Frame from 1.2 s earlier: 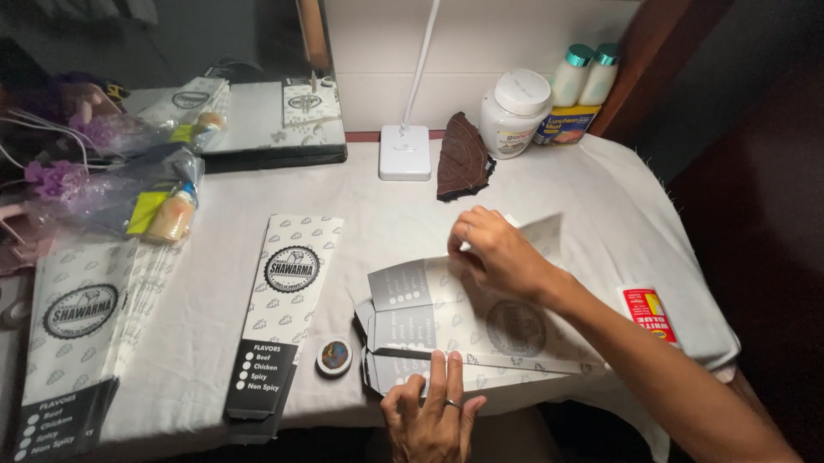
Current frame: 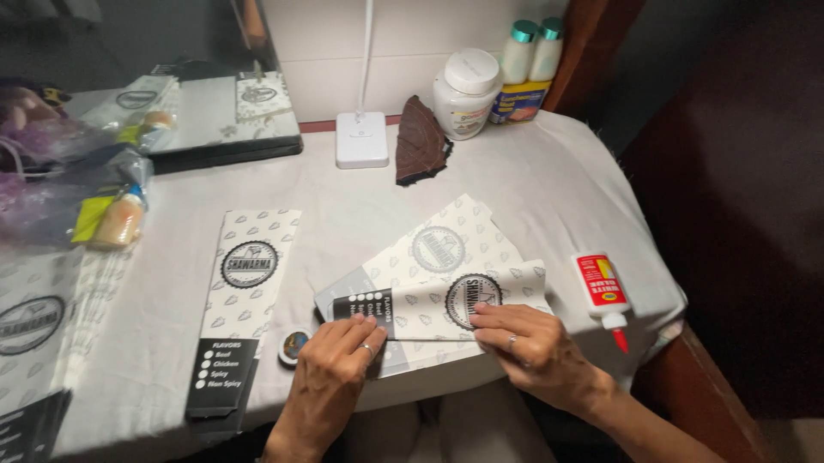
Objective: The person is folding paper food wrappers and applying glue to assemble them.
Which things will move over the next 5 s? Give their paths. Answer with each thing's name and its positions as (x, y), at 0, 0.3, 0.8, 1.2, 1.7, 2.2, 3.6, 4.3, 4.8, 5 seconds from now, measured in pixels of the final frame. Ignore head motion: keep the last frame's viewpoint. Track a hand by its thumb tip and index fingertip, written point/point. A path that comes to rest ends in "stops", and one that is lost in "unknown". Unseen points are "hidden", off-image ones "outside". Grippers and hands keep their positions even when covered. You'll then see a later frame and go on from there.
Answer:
shawarma paper wrapper: (440, 306) (440, 304) (438, 303) (438, 301) (439, 302) (442, 303) (466, 303) (456, 302) (443, 309) (467, 305)
small round white jar with dark label: (294, 347) (294, 347) (294, 347) (294, 347) (294, 347) (294, 347) hidden hidden (502, 266) (516, 262)
left hand: (375, 339)/(383, 331) (374, 342)/(383, 330) (371, 336)/(390, 330) (391, 338)/(401, 331) (407, 337)/(410, 347) (457, 362)/(444, 327) (430, 368)/(449, 343) (434, 370)/(449, 342) (426, 357)/(445, 330) (431, 364)/(450, 335)
right hand: (480, 341)/(475, 336) (524, 338)/(518, 331) (520, 332)/(517, 324) (520, 332)/(522, 326) (512, 324)/(490, 324) (488, 356)/(476, 331) (371, 314)/(348, 310) (339, 329)/(312, 330) (505, 286)/(483, 271) (368, 318)/(346, 317)

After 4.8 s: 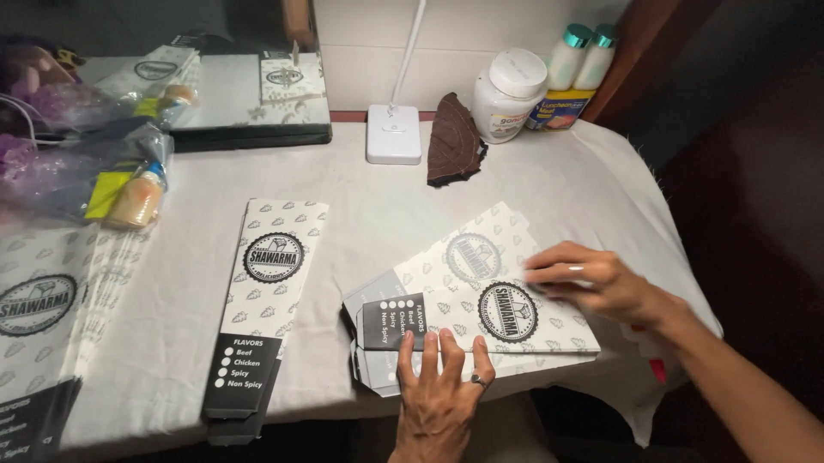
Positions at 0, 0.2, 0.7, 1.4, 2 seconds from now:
shawarma paper wrapper: (476, 319) (502, 316) (475, 318) stops
small round white jar with dark label: (541, 279) (555, 275) (588, 266) (556, 315) (431, 296)
left hand: (455, 367)/(479, 342) (460, 375)/(483, 346) (485, 376)/(479, 343) (443, 357)/(453, 365) (445, 356)/(453, 365)
right hand: (542, 300)/(521, 282) (402, 324)/(378, 320) (585, 279)/(569, 259) (552, 329)/(534, 311) (434, 307)/(413, 298)

